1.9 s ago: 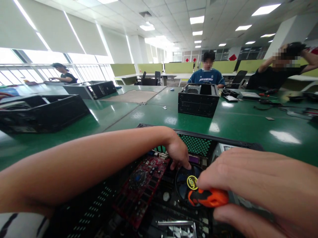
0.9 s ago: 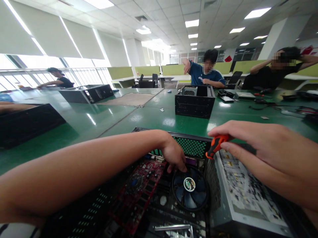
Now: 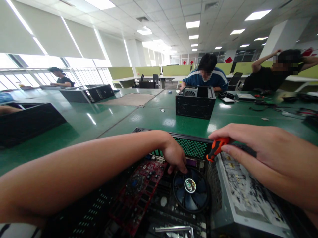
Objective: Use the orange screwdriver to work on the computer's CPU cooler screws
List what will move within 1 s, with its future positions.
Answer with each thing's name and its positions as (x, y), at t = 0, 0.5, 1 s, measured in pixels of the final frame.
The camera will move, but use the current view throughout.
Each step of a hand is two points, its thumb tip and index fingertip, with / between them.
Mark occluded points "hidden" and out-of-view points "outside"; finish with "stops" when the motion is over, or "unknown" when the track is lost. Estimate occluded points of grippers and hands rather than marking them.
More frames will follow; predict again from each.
right hand: (221, 143)/(202, 146) (211, 143)/(211, 152) (208, 146)/(217, 155)

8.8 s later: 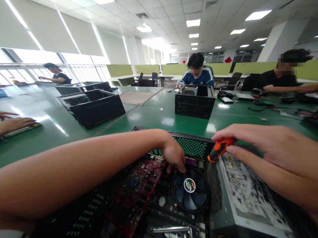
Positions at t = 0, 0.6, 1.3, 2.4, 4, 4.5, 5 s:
right hand: (225, 142)/(208, 150) (223, 143)/(209, 153) (218, 152)/(205, 141) (225, 142)/(210, 143) (214, 142)/(207, 144) unknown

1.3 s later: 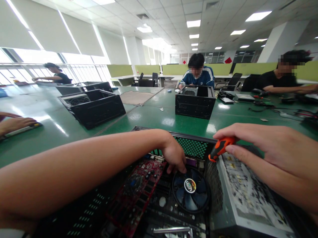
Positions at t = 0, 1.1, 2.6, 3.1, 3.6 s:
left hand: (177, 179)/(177, 174) (180, 179)/(177, 174) (181, 180)/(177, 173) (181, 179)/(174, 173) (184, 178)/(178, 177)
right hand: (219, 152)/(206, 141) (225, 142)/(211, 142) (215, 142)/(208, 144) unknown

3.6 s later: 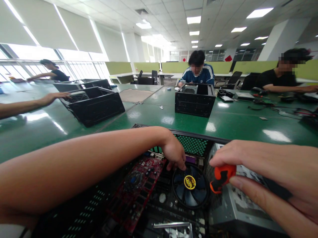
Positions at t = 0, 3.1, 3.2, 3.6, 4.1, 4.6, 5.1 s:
left hand: (184, 174)/(178, 173) (163, 172)/(158, 172) (164, 172)/(158, 169) (165, 171)/(161, 167) (175, 165)/(170, 158) (176, 165)/(169, 158) (179, 164)/(171, 157)

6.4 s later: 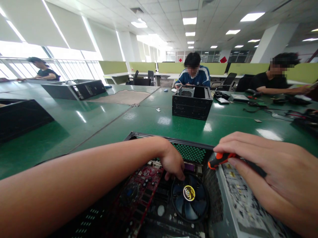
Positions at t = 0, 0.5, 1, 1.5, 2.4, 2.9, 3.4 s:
orange and black screwdriver: (219, 159) (218, 160) (216, 158) (213, 158) (221, 191) (221, 196) (222, 201)
right hand: (227, 168)/(213, 160) (231, 156)/(221, 173) (221, 155)/(209, 160) (220, 155)/(201, 158) (215, 196)/(204, 183) (223, 197)/(217, 208) (222, 222)/(209, 206)

